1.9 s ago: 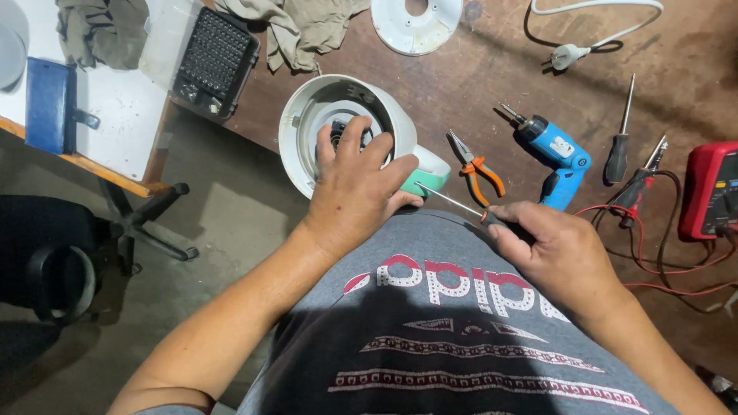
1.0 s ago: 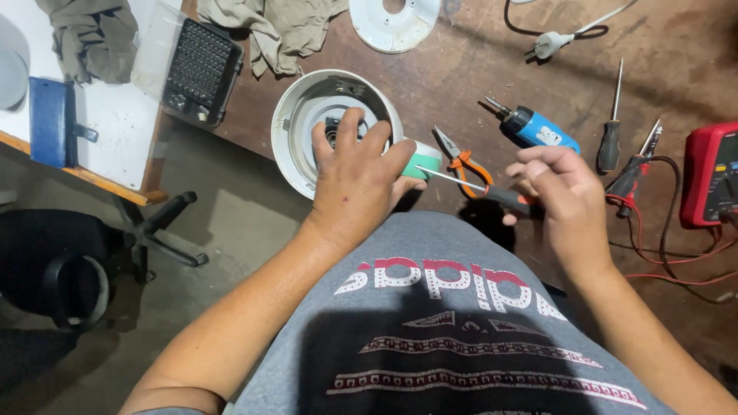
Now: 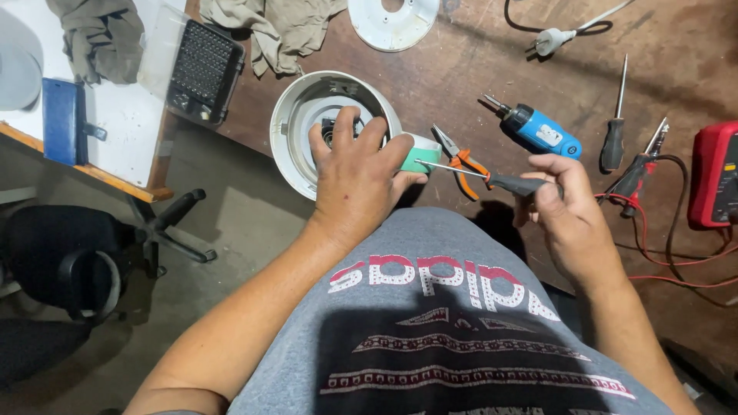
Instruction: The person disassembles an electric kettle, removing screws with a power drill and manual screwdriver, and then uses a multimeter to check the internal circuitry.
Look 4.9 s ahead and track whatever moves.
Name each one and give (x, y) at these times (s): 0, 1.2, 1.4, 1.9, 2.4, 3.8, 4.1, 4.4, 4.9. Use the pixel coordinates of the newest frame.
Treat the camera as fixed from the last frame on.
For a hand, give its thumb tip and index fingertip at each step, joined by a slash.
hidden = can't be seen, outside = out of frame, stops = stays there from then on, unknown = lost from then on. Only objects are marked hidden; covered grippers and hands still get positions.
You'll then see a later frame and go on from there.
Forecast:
screwdriver with black and orange handle: (489, 179) (488, 178) (486, 178) (487, 174) (488, 171) (487, 170) stops
right hand: (533, 191)/(526, 168) (547, 178)/(536, 160) (531, 182)/(527, 185) (544, 173)/(536, 191) (536, 177)/(530, 170) (548, 166)/(537, 164) (560, 157)/(544, 144) (530, 182)/(544, 151) (551, 160)/(541, 149)

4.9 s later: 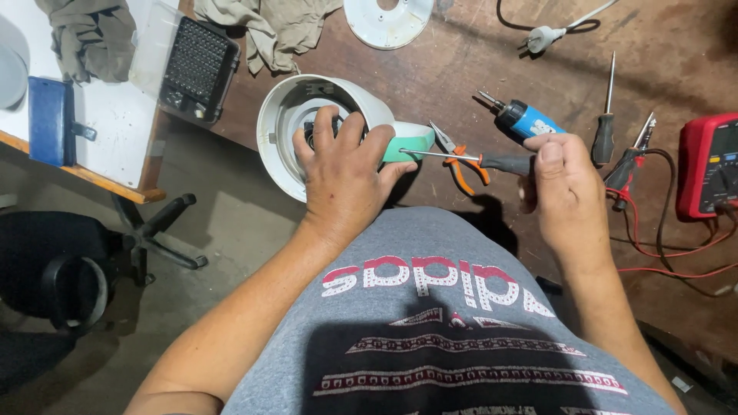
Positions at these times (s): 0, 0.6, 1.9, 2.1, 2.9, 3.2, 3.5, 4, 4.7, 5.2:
white electric kettle with green handle: (332, 136) (332, 135) (331, 135) (332, 136) (330, 137) (329, 135) (329, 135) (328, 129) (402, 26) (424, 44)
screwdriver with black and orange handle: (481, 159) (482, 157) (484, 155) (482, 155) (481, 154) (479, 150) (478, 149) (522, 130) (573, 161) (554, 89)
left hand: (412, 166)/(386, 141) (411, 166)/(385, 137) (412, 166)/(385, 137) (411, 166)/(385, 139) (410, 164)/(382, 137) (409, 163)/(381, 135) (409, 163)/(381, 134) (397, 158)/(380, 110) (527, 36)/(496, 5) (523, 48)/(499, 29)
right hand: (543, 152)/(532, 143) (528, 177)/(541, 136) (525, 173)/(541, 130) (548, 140)/(532, 134) (536, 153)/(534, 132) (535, 149)/(535, 128) (531, 157)/(532, 132) (558, 161)/(568, 138) (599, 181)/(604, 172) (555, 124)/(543, 95)

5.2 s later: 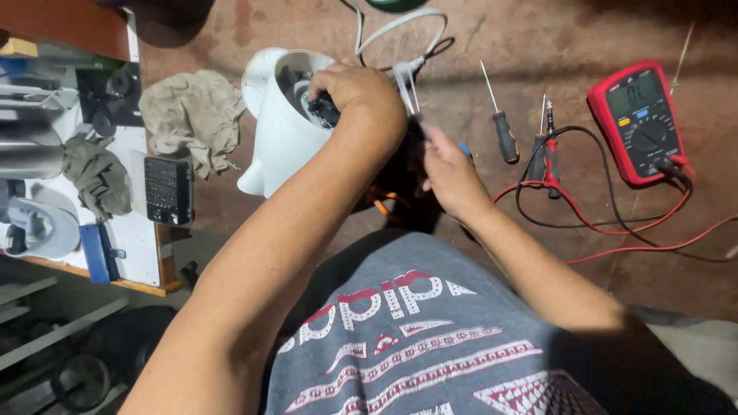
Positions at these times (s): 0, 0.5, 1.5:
white electric kettle with green handle: (293, 124) (274, 143) (215, 218)
screwdriver with black and orange handle: (419, 118) (446, 123) (435, 117)
left hand: (377, 95)/(359, 84) (336, 138)/(294, 92) (261, 203)/(209, 166)
right hand: (427, 149)/(414, 125) (452, 149)/(444, 131) (362, 97)/(377, 95)

